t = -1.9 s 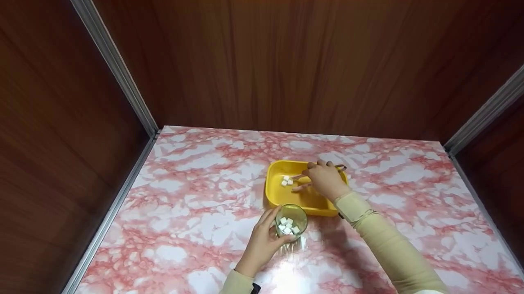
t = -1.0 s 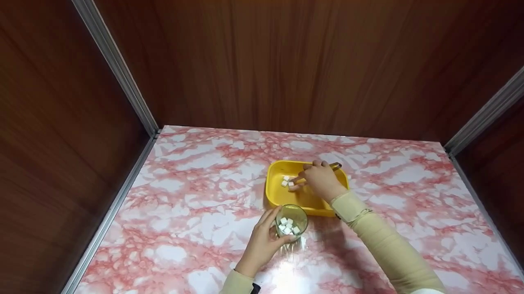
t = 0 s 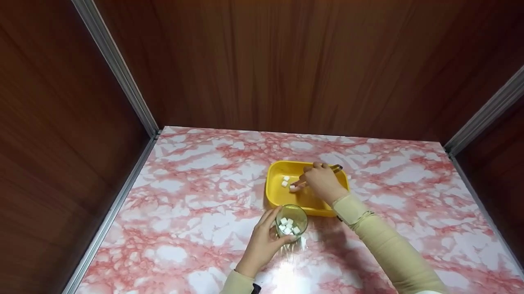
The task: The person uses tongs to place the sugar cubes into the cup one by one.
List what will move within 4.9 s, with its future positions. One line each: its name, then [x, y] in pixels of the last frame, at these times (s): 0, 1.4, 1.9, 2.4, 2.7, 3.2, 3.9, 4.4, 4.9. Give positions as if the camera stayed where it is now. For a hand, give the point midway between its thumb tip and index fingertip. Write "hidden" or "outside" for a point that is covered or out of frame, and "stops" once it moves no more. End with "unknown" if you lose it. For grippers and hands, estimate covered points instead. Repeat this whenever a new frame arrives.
pink tongs: [312, 178] [319, 181] [321, 182] [324, 182] [327, 184] [332, 185] [330, 196] [321, 205] [316, 210]
white sugar cube: [292, 188] [298, 190] [300, 190] [301, 190] [304, 192] [306, 193] [301, 203] [294, 216] [291, 222]
right hand: [308, 180] [316, 180] [320, 181] [311, 176] [324, 184] [329, 186] [326, 196] [316, 207] [313, 215]

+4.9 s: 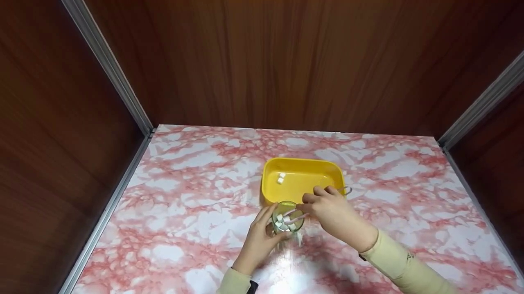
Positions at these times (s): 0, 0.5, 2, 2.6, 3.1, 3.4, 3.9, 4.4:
pink tongs: [312, 207] [312, 207] [321, 189] [317, 179] [314, 175] [313, 174] [309, 171] [304, 172]
right hand: [308, 211] [310, 210] [314, 192] [313, 181] [309, 177] [309, 175] [305, 172] [300, 174]

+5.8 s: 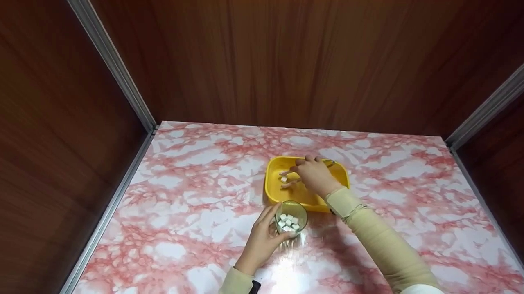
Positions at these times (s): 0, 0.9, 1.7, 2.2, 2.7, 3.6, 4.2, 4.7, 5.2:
pink tongs: [305, 173] [306, 175] [306, 176] [311, 177] [323, 178] [333, 183] [326, 195] [317, 205] [315, 207]
white sugar cube: [284, 180] [284, 182] [285, 185] [291, 186] [300, 185] [307, 190] [298, 204] [291, 217] [290, 219]
right hand: [300, 174] [302, 176] [303, 176] [309, 178] [313, 174] [330, 184] [320, 196] [311, 209] [311, 209]

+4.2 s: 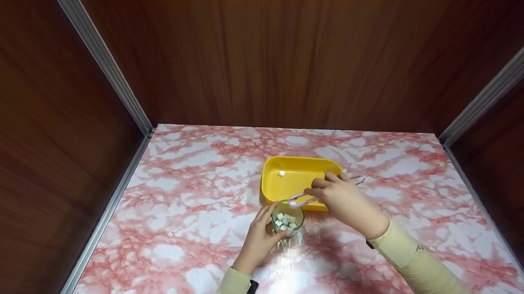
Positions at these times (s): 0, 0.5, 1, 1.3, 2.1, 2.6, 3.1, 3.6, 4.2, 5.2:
pink tongs: [321, 193] [312, 203] [311, 205] [311, 205] [315, 198] [319, 187] [317, 180] [315, 175] [312, 172] [307, 169]
white sugar cube: [293, 203] [287, 215] [286, 218] [286, 218] hidden hidden hidden hidden hidden hidden
right hand: [315, 194] [307, 208] [307, 207] [307, 206] [309, 200] [314, 188] [312, 180] [310, 175] [307, 173] [304, 169]

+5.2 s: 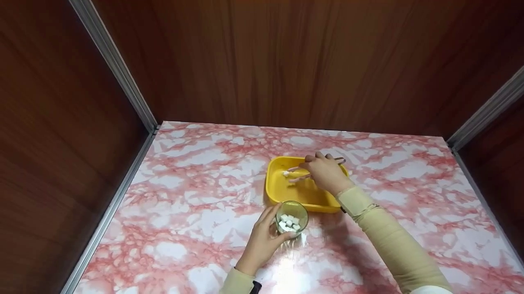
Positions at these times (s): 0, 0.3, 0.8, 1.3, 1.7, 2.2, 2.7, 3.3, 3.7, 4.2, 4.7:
pink tongs: [312, 170] [312, 169] [309, 168] [307, 167] [307, 168] [308, 169] [308, 170] [312, 172] [318, 172] [325, 171] [331, 174]
white sugar cube: [286, 173] [286, 173] [286, 173] [286, 173] [287, 176] [287, 179] [288, 180] [293, 181] [296, 181] [302, 179] [307, 181]
right hand: [309, 170] [308, 168] [305, 167] [306, 166] [304, 168] [304, 168] [305, 170] [310, 172] [316, 172] [320, 171] [326, 173]

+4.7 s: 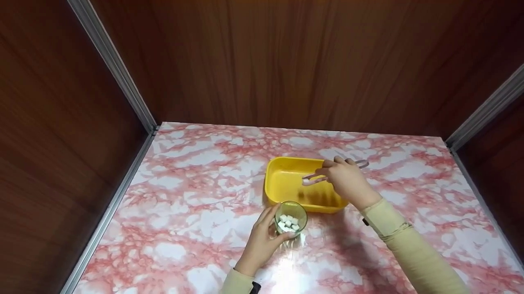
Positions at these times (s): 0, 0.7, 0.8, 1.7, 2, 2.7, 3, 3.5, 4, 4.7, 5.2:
pink tongs: [330, 174] [330, 180] [328, 182] [319, 204] [319, 205] [324, 205] [331, 203] [339, 207] [350, 216] [346, 231] [341, 232]
white sugar cube: [306, 181] [303, 188] [301, 191] [292, 215] [292, 217] hidden hidden hidden hidden hidden hidden
right hand: [325, 173] [325, 182] [325, 184] [314, 208] [314, 209] [318, 205] [326, 202] [335, 206] [344, 213] [341, 225] [335, 223]

